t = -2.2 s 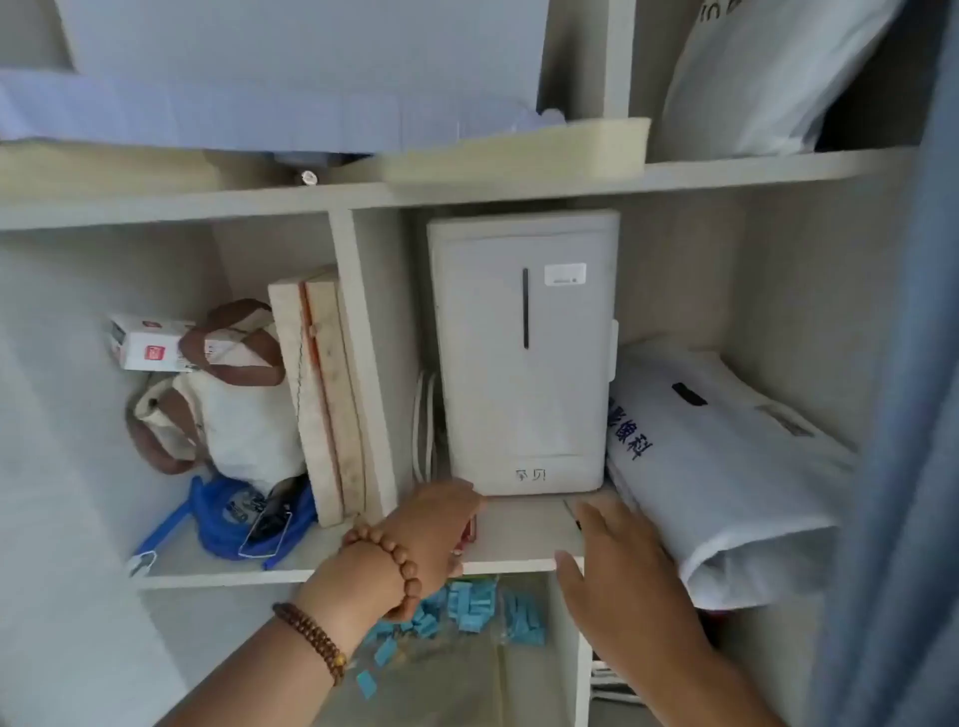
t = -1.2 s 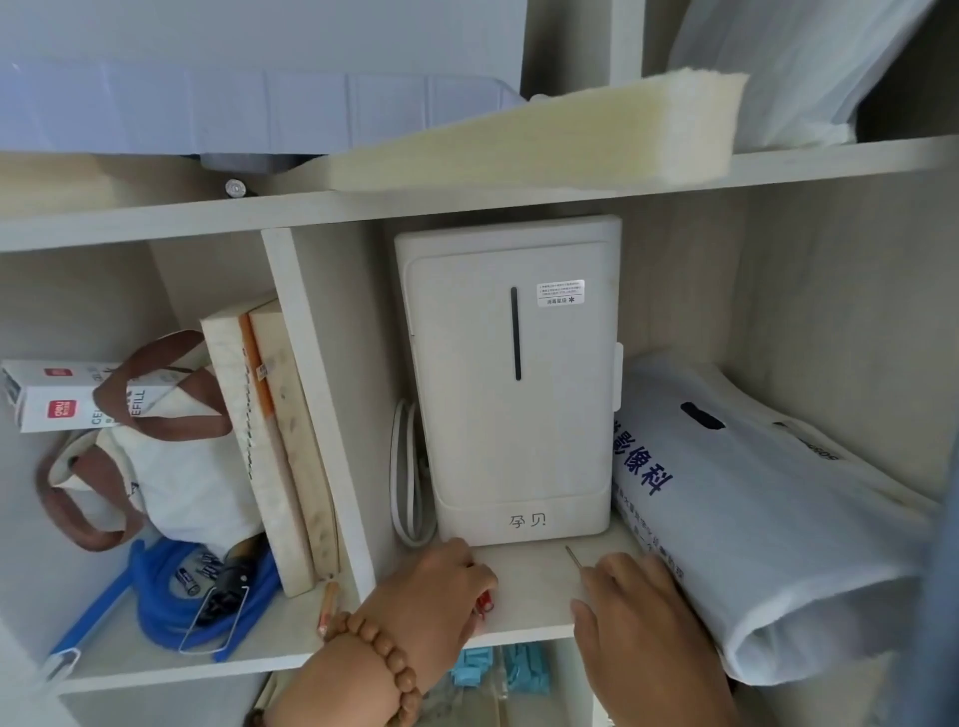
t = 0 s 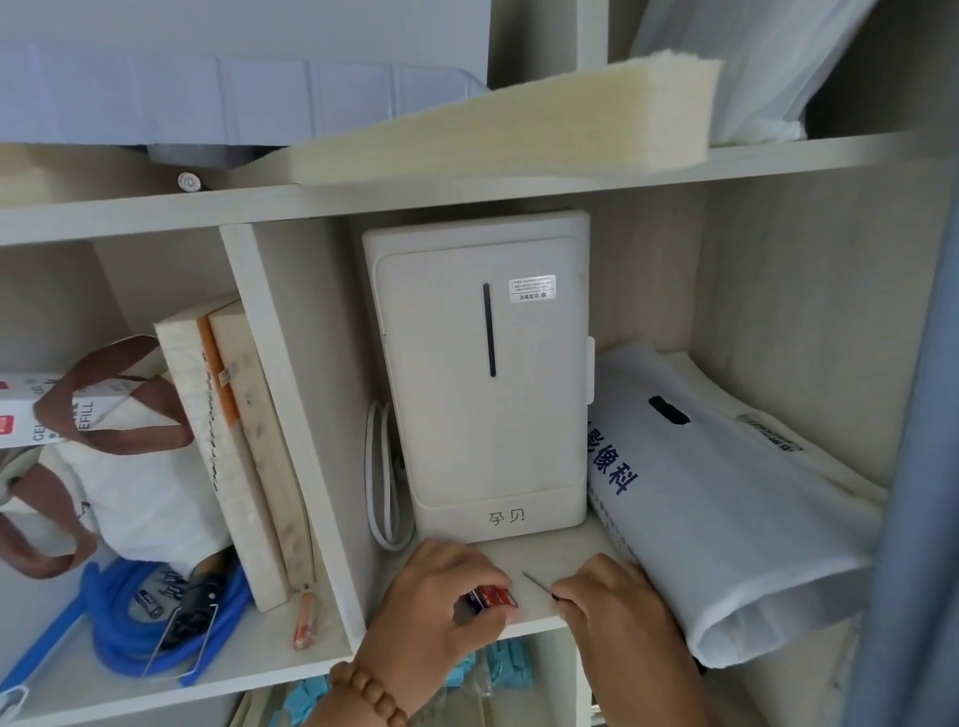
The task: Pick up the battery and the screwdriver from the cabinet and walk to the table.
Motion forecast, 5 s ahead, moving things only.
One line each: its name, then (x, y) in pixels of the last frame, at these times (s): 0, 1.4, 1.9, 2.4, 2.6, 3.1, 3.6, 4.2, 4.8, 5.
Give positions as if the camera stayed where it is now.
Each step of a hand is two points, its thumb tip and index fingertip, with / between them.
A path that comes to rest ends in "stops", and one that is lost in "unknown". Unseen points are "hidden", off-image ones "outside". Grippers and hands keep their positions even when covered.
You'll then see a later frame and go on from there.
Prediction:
bunch of red and blue batteries: (489, 598) hidden hidden hidden hidden hidden hidden outside outside outside
small black-handled screwdriver: (551, 594) outside hidden hidden hidden hidden hidden outside outside outside

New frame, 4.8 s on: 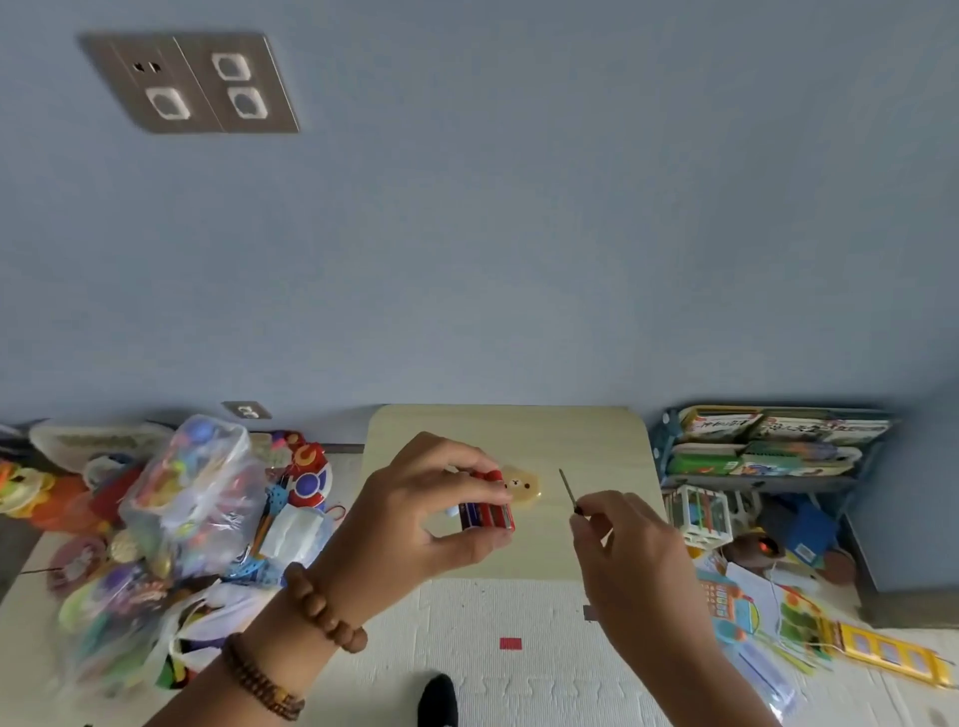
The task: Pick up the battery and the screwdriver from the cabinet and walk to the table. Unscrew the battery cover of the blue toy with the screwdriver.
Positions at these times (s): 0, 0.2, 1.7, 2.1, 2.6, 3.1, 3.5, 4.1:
bunch of red and blue batteries: (484, 510) (476, 523) (466, 554) (457, 558) stops
small black-handled screwdriver: (577, 507) (556, 526) (534, 540) (534, 540) (537, 539) (534, 541) stops
blue airplane toy: (457, 494) (457, 494) (457, 494) (457, 494) (457, 494) (466, 493) (484, 516) (509, 540)
left hand: (504, 529)/(504, 493) (488, 532)/(489, 508) (472, 559)/(472, 548) (463, 563)/(463, 550) (467, 563)/(467, 545) (468, 510)/(474, 480) (489, 531)/(489, 501) (517, 565)/(519, 520)
right hand: (577, 519)/(572, 519) (549, 535)/(549, 538) (534, 547)/(535, 554) (534, 548)/(534, 552) (537, 550)/(534, 549) (531, 549)/(530, 540) (508, 548)/(509, 517) (526, 523)/(520, 543)

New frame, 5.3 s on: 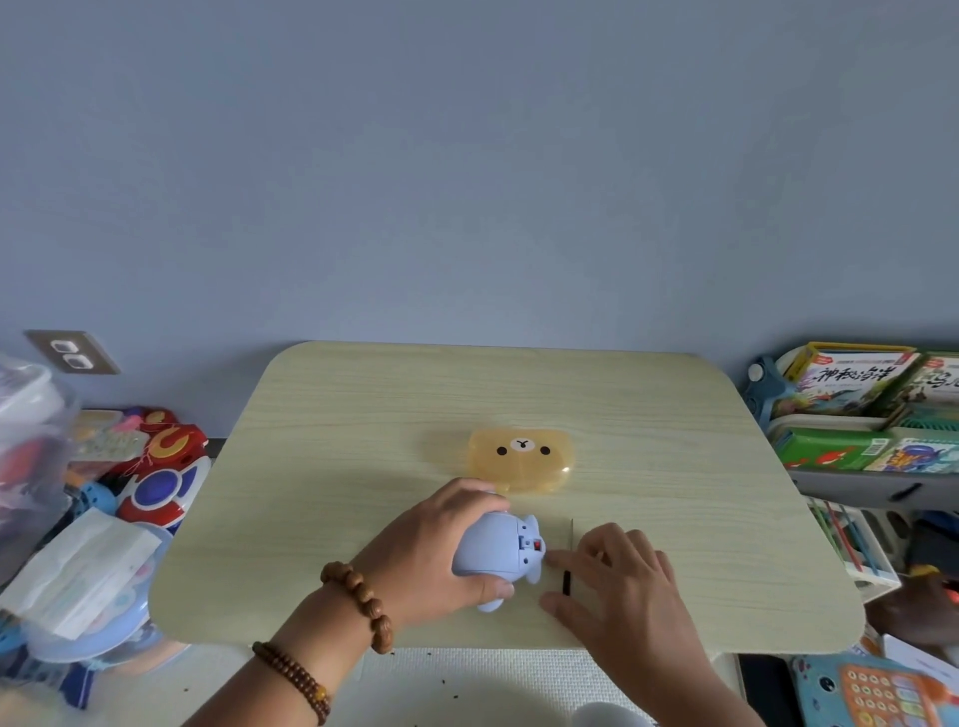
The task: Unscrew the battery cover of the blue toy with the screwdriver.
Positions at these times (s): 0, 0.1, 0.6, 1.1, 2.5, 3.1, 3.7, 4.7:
small black-handled screwdriver: (568, 570) (573, 561) (581, 558) hidden (567, 513) (553, 508) (542, 516) (542, 514)
left hand: (514, 585)/(511, 496) (513, 587)/(510, 498) (514, 587)/(510, 497) (536, 540)/(510, 498) (536, 546)/(503, 503) (537, 547)/(507, 504) (541, 553)/(508, 510) (530, 547)/(497, 505)
right hand: (543, 604)/(547, 558) (554, 595)/(555, 560) (551, 591)/(563, 524) (511, 584)/(511, 526) (567, 518)/(562, 517) (547, 521)/(544, 502) (541, 507)/(530, 478) (535, 519)/(522, 461)

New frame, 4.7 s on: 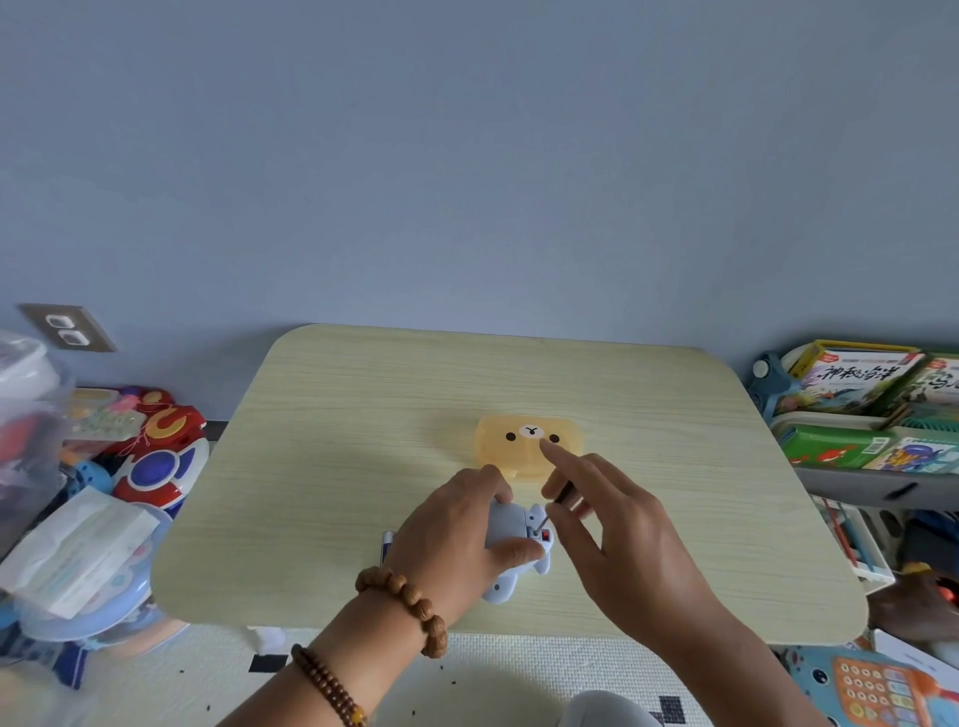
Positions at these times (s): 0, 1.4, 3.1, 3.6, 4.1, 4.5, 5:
small black-handled screwdriver: (557, 501) (557, 497) (587, 513) (584, 513) (581, 513) hidden hidden
blue airplane toy: (514, 541) (513, 543) (515, 561) (526, 536) (551, 548) (557, 544) (552, 541)
blue battery cover: (506, 522) (507, 524) (503, 559) (515, 524) (541, 544) hidden hidden
left hand: (543, 534)/(510, 491) (544, 535)/(510, 493) (505, 530)/(510, 491) (568, 549)/(532, 502) (580, 550)/(548, 519) (571, 528)/(544, 510) (571, 524)/(542, 505)
right hand: (550, 506)/(538, 447) (540, 505)/(531, 472) (587, 517)/(599, 536) (529, 588)/(547, 491) (543, 602)/(535, 537) (533, 591)/(531, 537) (527, 590)/(533, 535)

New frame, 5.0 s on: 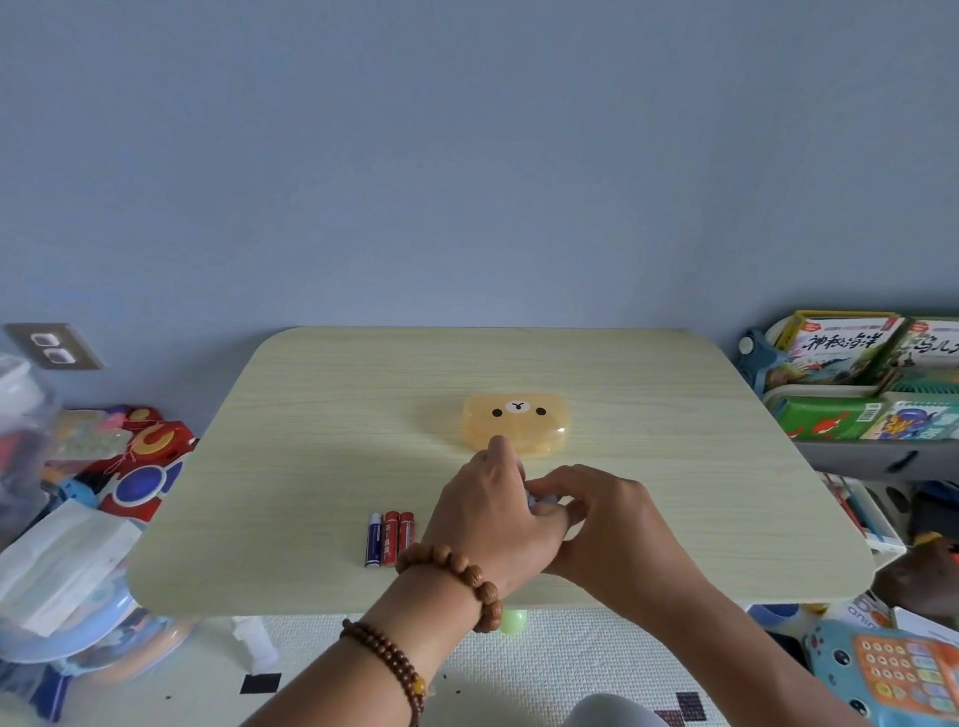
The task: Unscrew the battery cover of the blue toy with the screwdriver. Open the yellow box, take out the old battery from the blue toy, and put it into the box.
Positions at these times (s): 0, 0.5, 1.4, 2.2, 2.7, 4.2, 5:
blue airplane toy: (539, 502) (538, 501) (533, 519) (494, 522) stops
blue battery cover: hidden hidden (505, 512) (303, 501) (306, 496) (264, 510) (264, 510)
yellow bear-face box: (515, 421) (515, 421) (515, 421) (515, 421) (515, 421) (436, 402) (472, 400)
left hand: (558, 483)/(527, 467) (553, 486)/(524, 467) (544, 544)/(518, 473) (341, 479)/(278, 487) (338, 491)/(262, 481) (323, 327)/(390, 371) (459, 436)/(456, 368)
right hand: (516, 554)/(520, 499) (514, 560)/(522, 502) (516, 565)/(520, 502) (500, 555)/(513, 486) (499, 558)/(511, 489) (390, 391)/(426, 371) (452, 397)/(429, 351)

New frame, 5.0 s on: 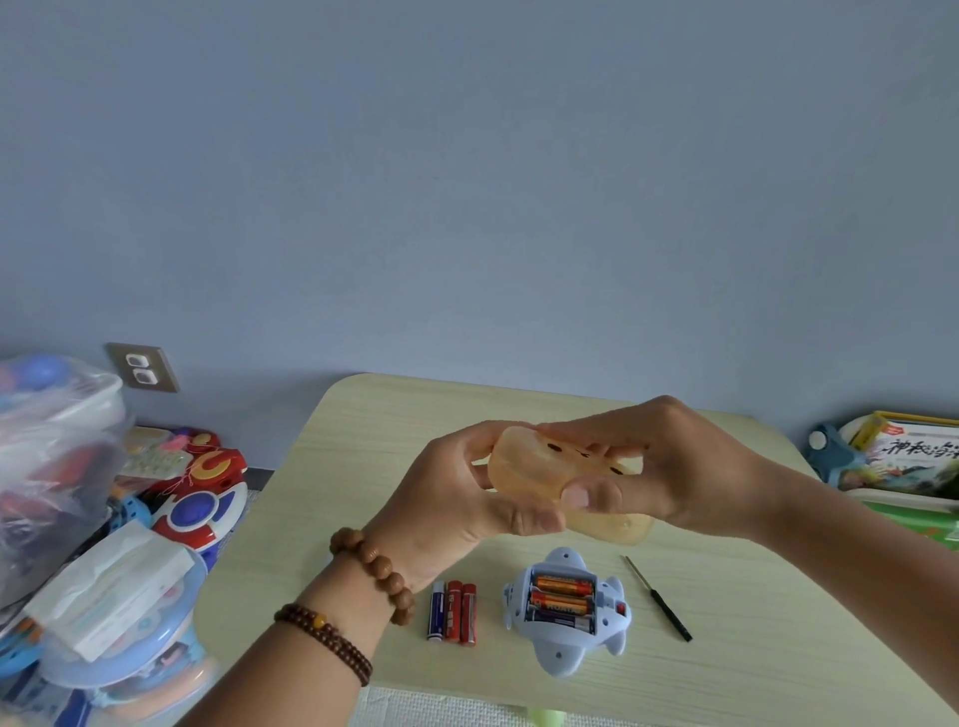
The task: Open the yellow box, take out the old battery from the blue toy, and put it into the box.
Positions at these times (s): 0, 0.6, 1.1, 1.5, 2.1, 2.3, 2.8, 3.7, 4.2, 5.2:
blue airplane toy: (566, 609) (566, 609) (566, 609) (566, 609) (566, 609) (566, 609) (566, 605) (603, 613) (595, 613) (586, 615)
yellow bear-face box: (566, 483) (550, 452) (536, 478) (541, 488) stops
orange battery: (563, 585) (563, 585) (563, 585) (563, 585) (563, 585) (563, 585) (563, 585) (575, 583) (582, 581) (579, 572)
left hand: (567, 527)/(550, 447) (557, 504)/(512, 444) (532, 531)/(502, 516) (533, 539)/(509, 524) (504, 533)/(492, 471) (448, 630)/(455, 520) (476, 644)/(488, 539) (609, 565)/(575, 538) (607, 577)/(587, 539) (570, 595)/(577, 574)
right hand: (562, 484)/(532, 430) (566, 344)/(559, 373) (533, 417)/(531, 430) (534, 429)/(533, 434) (546, 420)/(546, 411) (581, 462)/(573, 443) (551, 671)/(565, 549) (559, 682)/(563, 569) (560, 676)/(568, 558) (559, 664)/(570, 563)

